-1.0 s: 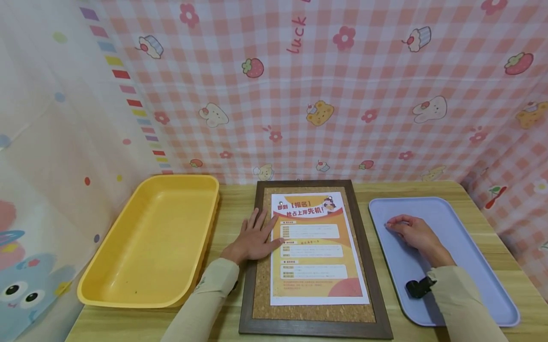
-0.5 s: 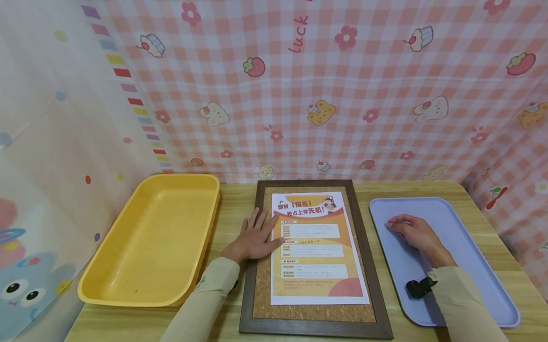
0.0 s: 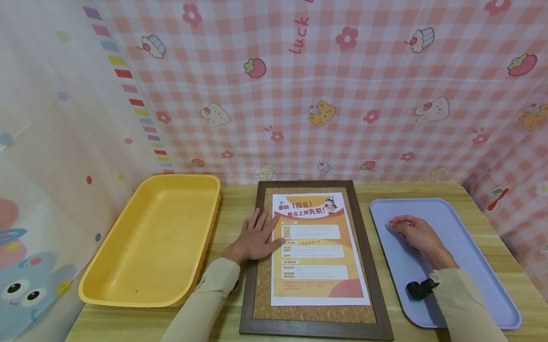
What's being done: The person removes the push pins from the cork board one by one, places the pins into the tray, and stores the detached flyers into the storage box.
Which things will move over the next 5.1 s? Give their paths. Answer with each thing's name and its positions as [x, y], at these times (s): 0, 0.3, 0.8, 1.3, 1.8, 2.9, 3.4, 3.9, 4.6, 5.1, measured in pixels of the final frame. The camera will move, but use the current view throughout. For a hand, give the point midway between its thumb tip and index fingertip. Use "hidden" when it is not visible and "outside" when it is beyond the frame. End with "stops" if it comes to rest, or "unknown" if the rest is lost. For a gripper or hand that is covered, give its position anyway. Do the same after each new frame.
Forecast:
right hand: [381, 222] [382, 221] [373, 213] [360, 209] [349, 203] [331, 195] stops

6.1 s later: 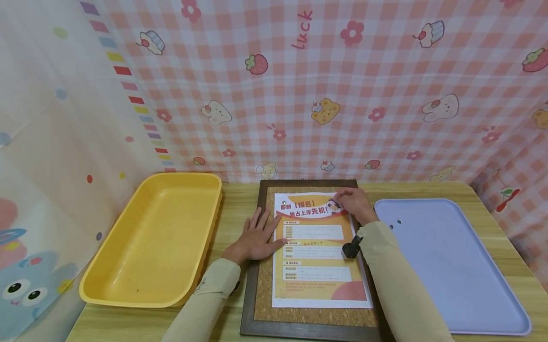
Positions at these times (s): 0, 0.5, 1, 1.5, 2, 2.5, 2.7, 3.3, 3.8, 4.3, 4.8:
small metal push pin: [333, 198] [333, 198] [333, 197] [333, 197] [332, 197] [334, 197] [334, 196] [338, 200] [345, 202] [354, 203] [368, 205]
right hand: [331, 197] [332, 198] [331, 197] [331, 197] [331, 196] [332, 196] [333, 196] [336, 198] [341, 199] [349, 200] [360, 203]

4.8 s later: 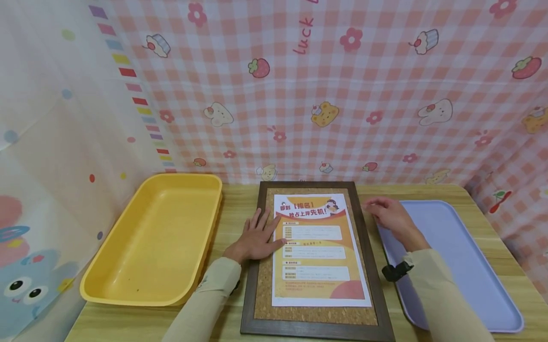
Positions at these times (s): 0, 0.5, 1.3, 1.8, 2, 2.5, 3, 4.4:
small metal push pin: [366, 206] [377, 211] [391, 217] [396, 223] stops
right hand: [358, 204] [370, 209] [384, 213] [389, 217] [390, 218] [390, 221] stops

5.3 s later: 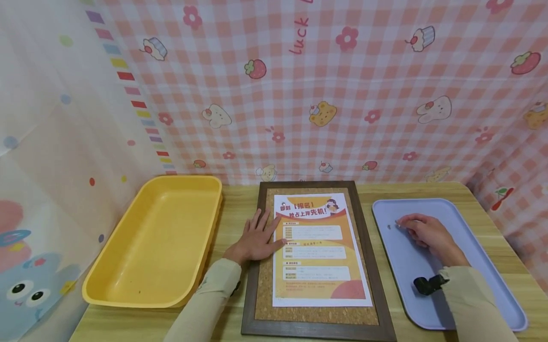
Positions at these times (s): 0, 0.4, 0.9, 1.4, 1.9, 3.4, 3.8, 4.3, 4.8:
right hand: [390, 220] [388, 216] [376, 207] [355, 202] [337, 200] [305, 205] [293, 204] [283, 201] [282, 202]

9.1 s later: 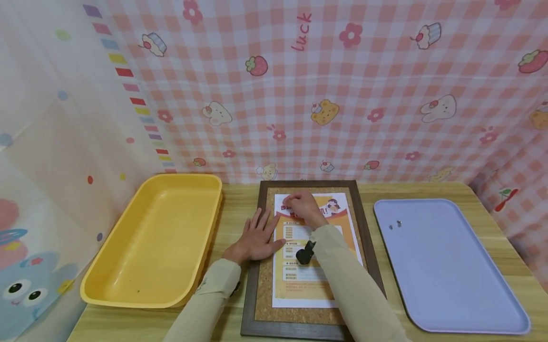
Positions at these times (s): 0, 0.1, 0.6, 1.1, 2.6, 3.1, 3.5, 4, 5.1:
small metal push pin: [283, 202] [284, 202] [285, 201] [290, 200] [314, 203] [325, 205] [336, 207] [351, 209] [382, 216]
right hand: [283, 201] [283, 200] [284, 199] [289, 198] [312, 201] [322, 202] [332, 205] [347, 209] [376, 213]

